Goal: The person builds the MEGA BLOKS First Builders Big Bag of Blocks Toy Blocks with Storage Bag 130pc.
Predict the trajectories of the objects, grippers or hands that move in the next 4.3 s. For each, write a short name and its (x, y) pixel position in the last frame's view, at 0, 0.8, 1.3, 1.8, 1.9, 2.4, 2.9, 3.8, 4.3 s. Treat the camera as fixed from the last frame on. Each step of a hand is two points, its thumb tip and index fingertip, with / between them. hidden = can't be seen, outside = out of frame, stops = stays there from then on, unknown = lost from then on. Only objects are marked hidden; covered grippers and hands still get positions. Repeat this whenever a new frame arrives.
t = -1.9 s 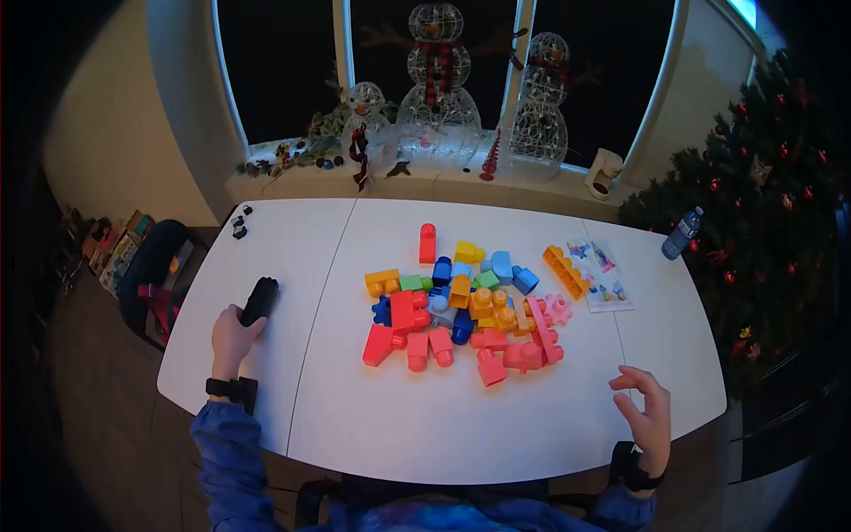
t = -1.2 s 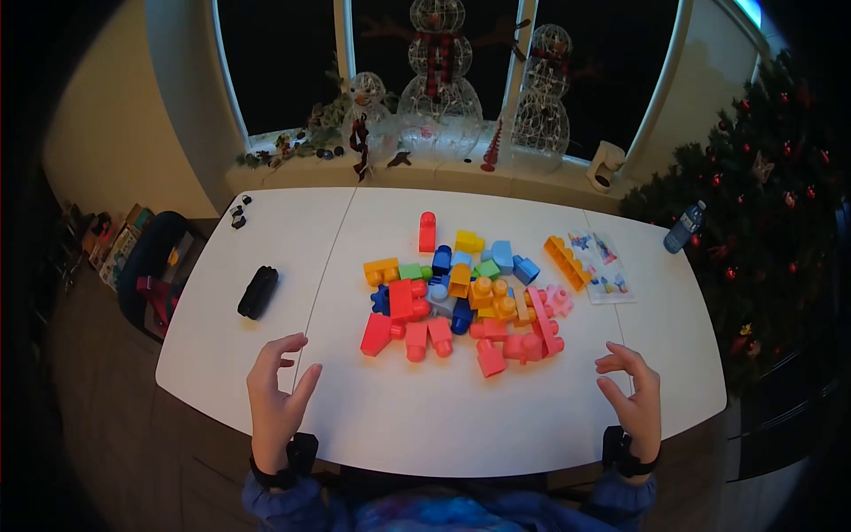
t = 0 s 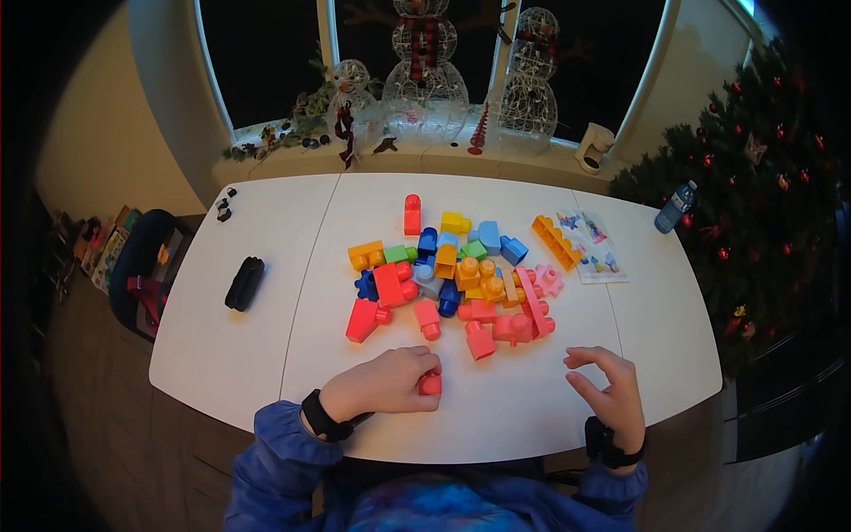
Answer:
pink single-stud block: (480, 340) (475, 338) (460, 379) (453, 382) (453, 381) (454, 384) (449, 378) stops
pink single-stud block: (479, 311) (479, 311) (479, 311) (479, 311) (479, 311) (465, 317) (483, 369) (470, 378) (470, 378)
left hand: (431, 400)/(435, 374) (427, 390)/(425, 369) (427, 390)/(425, 370) (439, 395)/(436, 360) (444, 398)/(443, 360) (444, 396)/(447, 374) (440, 390)/(441, 370) (430, 394)/(424, 357) (425, 395)/(422, 360)
right hand: (568, 377)/(572, 352) (470, 350)/(483, 331) (465, 392)/(465, 368) (463, 401)/(458, 360) (470, 384)/(466, 344) (476, 320)/(470, 314) (489, 385)/(485, 359) (446, 347)/(456, 318) (428, 328)/(446, 314)

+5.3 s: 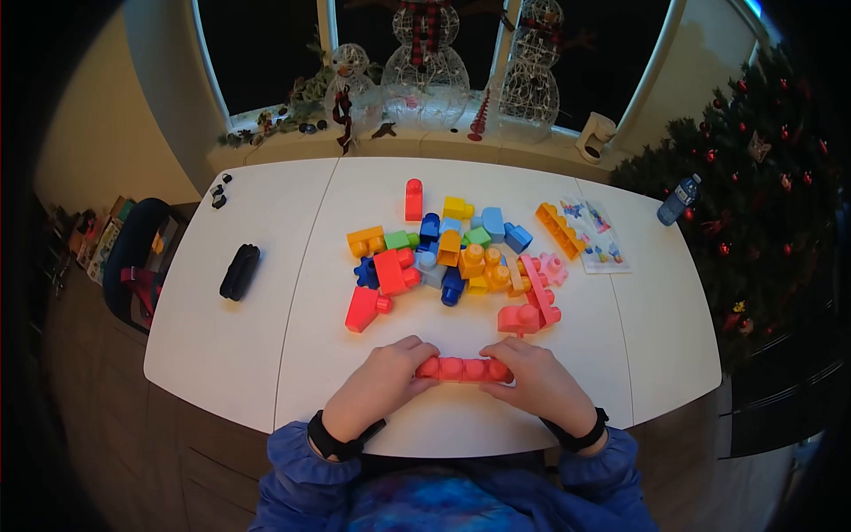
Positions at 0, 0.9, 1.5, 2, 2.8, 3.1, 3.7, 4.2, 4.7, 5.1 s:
red sloped block: (364, 309) (368, 306) (380, 342) (417, 393) (421, 389) stops
red two-stud block: (395, 270) (395, 270) (395, 270) (395, 270) (395, 270) (400, 271) (447, 331) (474, 390) (464, 382) (465, 381)
left hand: (434, 382)/(435, 357) (380, 323)/(350, 285) (390, 361)/(376, 316) (414, 405)/(414, 372) (409, 377)/(396, 337) (396, 292)/(392, 243) (448, 364)/(433, 303) (432, 403)/(437, 342) (432, 392)/(437, 343) (389, 210)/(409, 186)
right hand: (487, 386)/(487, 358) (504, 371)/(513, 348) (476, 377)/(478, 347) (440, 406)/(433, 374) (485, 398)/(497, 388) (481, 396)/(493, 386) (452, 355)/(468, 322) (489, 405)/(494, 383) (476, 397)/(481, 368) (487, 386)/(493, 361)

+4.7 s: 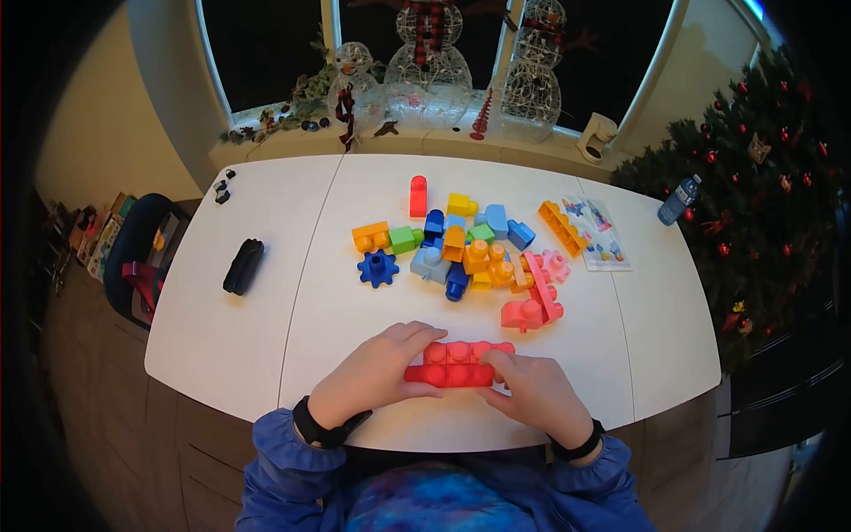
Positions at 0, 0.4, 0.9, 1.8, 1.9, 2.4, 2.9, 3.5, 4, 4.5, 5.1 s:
red sloped block: (418, 197) (418, 197) (422, 199) (501, 339) (523, 348) (514, 376) stops
left hand: (438, 385)/(444, 336) (395, 205)/(415, 182) (408, 187)/(413, 188) (464, 362)/(473, 307) (447, 380)/(451, 312) (433, 392)/(434, 338) (430, 391)/(437, 339) (431, 389)/(438, 338) (432, 390)/(434, 329) (430, 374)/(427, 329) (423, 355)/(420, 312)
right hand: (481, 391)/(487, 362) (493, 379)/(499, 354) (507, 371)/(516, 359) (504, 358)/(510, 322) (527, 366)/(533, 335) (528, 386)/(527, 366) (517, 388)/(521, 367) (517, 388)/(521, 368) (522, 386)/(528, 356) (574, 245)/(588, 229) (574, 258)/(583, 237)

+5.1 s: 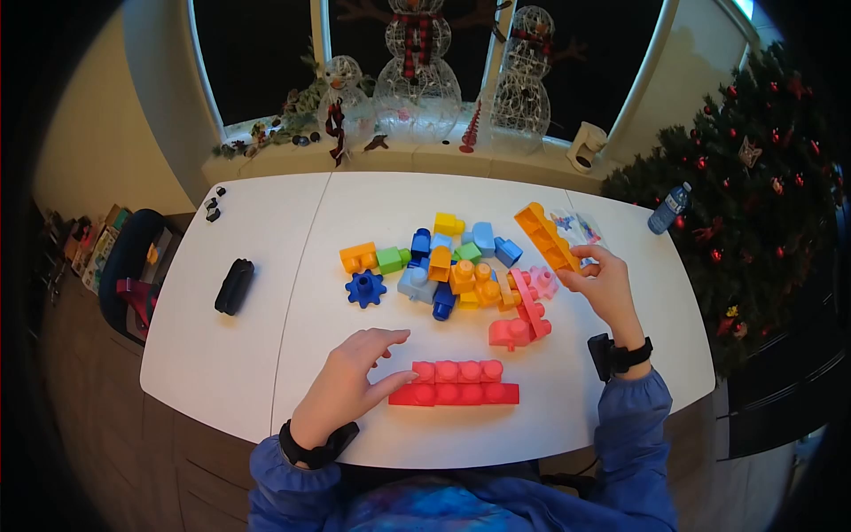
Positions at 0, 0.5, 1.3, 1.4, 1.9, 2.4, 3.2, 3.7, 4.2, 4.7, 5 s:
long orange four-stud block: (548, 239) (465, 361) (460, 370) stops
long pink four-stud block: (529, 305) (529, 305) (529, 305) (529, 305) (529, 305) (527, 299) (475, 376) (458, 396) stops
left hand: (410, 378)/(406, 336) (431, 376)/(430, 332) (423, 385)/(428, 357) (423, 384)/(428, 358) (424, 384)/(426, 360) (424, 382)/(418, 351) (424, 394)/(426, 350) (414, 406)/(416, 384) (415, 407)/(416, 390) (422, 405)/(425, 358) (424, 403)/(425, 359)
right hand: (561, 276)/(570, 255) (506, 376)/(504, 347) (500, 379)/(498, 359) (500, 379)/(498, 360) (509, 359)/(512, 338) (529, 321)/(544, 317) (505, 393)/(500, 358) (496, 406)/(496, 385) (494, 407)/(496, 391) (496, 401)/(495, 356) (496, 402)/(495, 358)

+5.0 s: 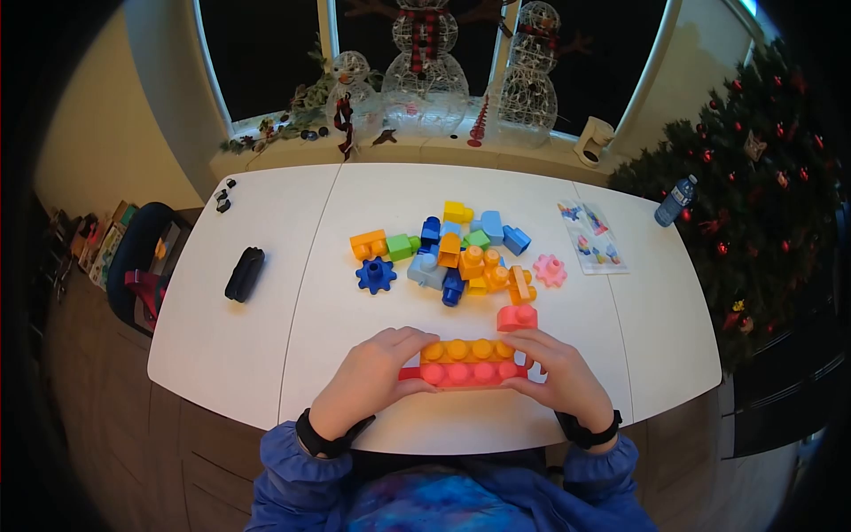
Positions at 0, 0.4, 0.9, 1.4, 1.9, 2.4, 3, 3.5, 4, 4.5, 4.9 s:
long pink four-stud block: (469, 374) (469, 374) (472, 373) (471, 373) (469, 374) (470, 373) (467, 373) (467, 374) (433, 372) (433, 372) (481, 372)
orange single-stud block: (449, 250) (449, 250) (455, 245) (427, 309) (433, 344) stops
orange two-stud block: (495, 270) (495, 270) (495, 270) (495, 270) (495, 270) (495, 270) (498, 271) (510, 290) (463, 360) stops
left hand: (433, 385)/(435, 340) (441, 355)/(443, 319) (463, 249)/(443, 234) (416, 328)/(422, 294) (422, 363)/(432, 332) (442, 388)/(442, 318) (438, 387)/(443, 325) stops
right hand: (505, 385)/(505, 340) (507, 385)/(508, 340) (505, 384)/(508, 340) (504, 384)/(507, 340) (504, 384)/(507, 340) (504, 385)/(507, 341) (506, 293)/(491, 244) (509, 319)/(505, 268) (460, 387)/(452, 327) (454, 386)/(448, 326) (526, 304)/(519, 263)

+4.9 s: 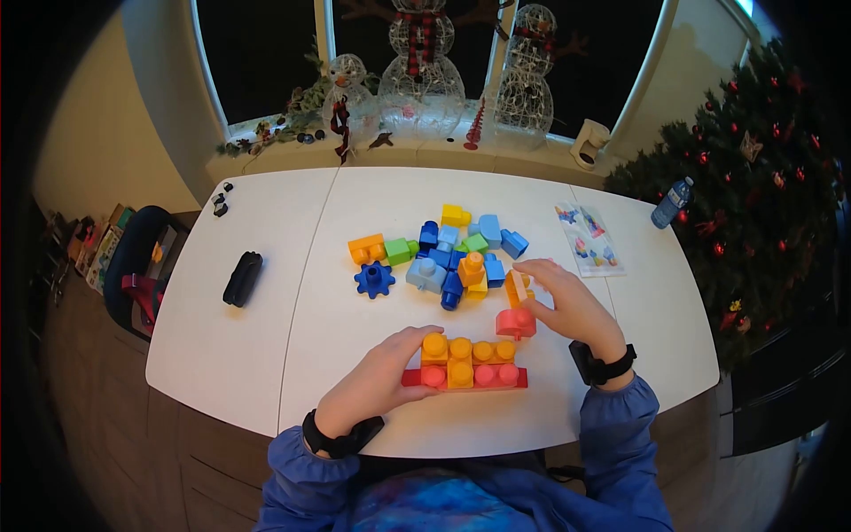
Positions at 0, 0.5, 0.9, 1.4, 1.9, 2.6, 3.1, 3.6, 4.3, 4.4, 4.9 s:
long pink four-stud block: (481, 376) (483, 376) (483, 376) (433, 378) stops
orange two-stud block: (519, 289) (522, 285) (504, 340) (486, 361) stops
orange single-stud block: (472, 267) (472, 267) (472, 267) (472, 267) (472, 267) (472, 267) (471, 271) (518, 342) (511, 346) stops
left hand: (435, 389)/(441, 332) (437, 390)/(441, 330) (435, 389)/(441, 330) (436, 391)/(443, 330) (438, 389)/(445, 328) (438, 390)/(438, 315) (441, 382)/(434, 325) (443, 388)/(430, 334) (439, 385)/(429, 332) (439, 385)/(428, 332) (361, 266)/(361, 235)
right hand: (525, 307)/(517, 268) (531, 302)/(520, 265) (520, 370)/(498, 315) (489, 390)/(477, 331) (486, 392)/(478, 329) (489, 364)/(484, 305) (473, 277)/(463, 256) (532, 350)/(523, 327) (518, 356)/(506, 331) stops

